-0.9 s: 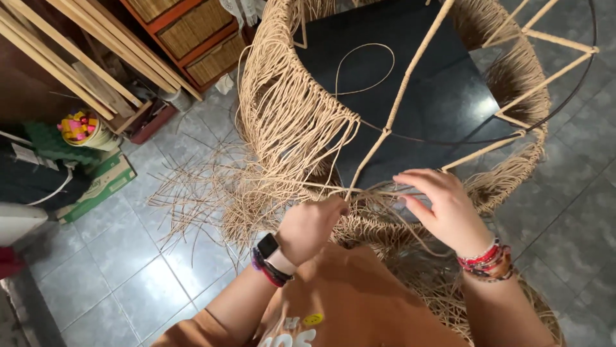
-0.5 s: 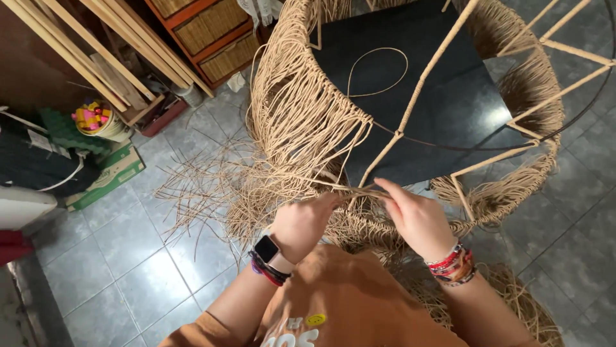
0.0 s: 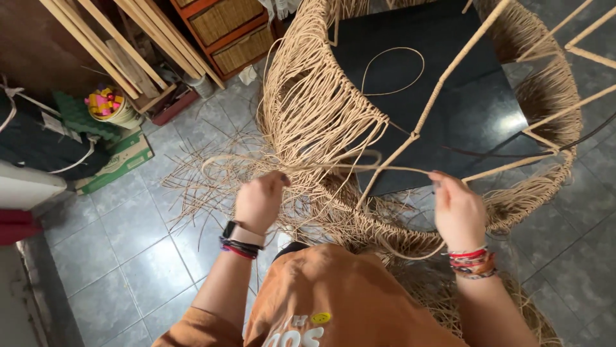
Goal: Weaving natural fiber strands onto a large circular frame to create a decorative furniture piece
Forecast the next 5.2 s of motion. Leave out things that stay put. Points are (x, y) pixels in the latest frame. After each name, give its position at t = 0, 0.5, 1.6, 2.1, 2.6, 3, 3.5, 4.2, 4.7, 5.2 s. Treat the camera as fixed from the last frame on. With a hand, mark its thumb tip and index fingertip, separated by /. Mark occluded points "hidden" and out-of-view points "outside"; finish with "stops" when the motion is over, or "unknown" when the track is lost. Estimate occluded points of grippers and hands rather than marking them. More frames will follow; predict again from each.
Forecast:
tan fiber strand: (356, 168) (336, 176) (362, 202) (345, 197) (357, 201) (376, 195) (366, 187) (365, 205) (344, 179) (357, 181)
left hand: (283, 184)/(290, 187) (318, 194)/(318, 196) (306, 194)/(321, 187) (313, 195)/(319, 190) (310, 203)/(319, 194) (363, 211)/(361, 194) (346, 206)/(350, 198) (309, 223)/(312, 227) (309, 189)/(315, 199) (338, 202)/(339, 199)
right hand: (436, 186)/(429, 176) (367, 224)/(361, 185) (385, 197)/(380, 193) (387, 193)/(377, 170) (392, 207)/(381, 200) (385, 198)/(380, 184) (385, 204)/(378, 204) (409, 195)/(421, 203) (398, 187)/(395, 171) (376, 186)/(367, 192)

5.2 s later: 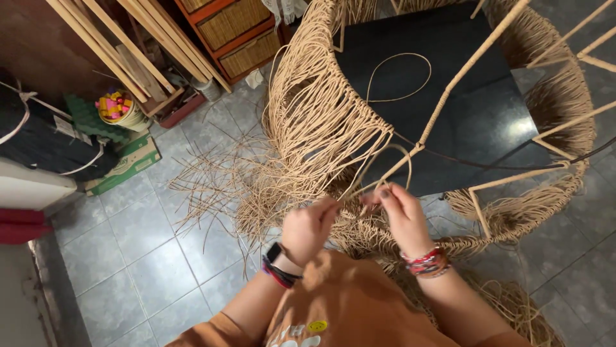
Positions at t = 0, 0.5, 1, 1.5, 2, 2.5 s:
tan fiber strand: (360, 190) (365, 198) (348, 205) (362, 219) (379, 195) (359, 221)
left hand: (340, 211)/(341, 207) (341, 214)/(338, 214) (298, 213)/(292, 204) (331, 235)/(328, 240) (350, 220)/(352, 222) (346, 221)/(343, 236)
right hand: (379, 195)/(370, 201) (355, 221)/(342, 201) (406, 213)/(403, 210) (393, 222)/(386, 217) (412, 203)/(415, 178) (364, 225)/(359, 221)

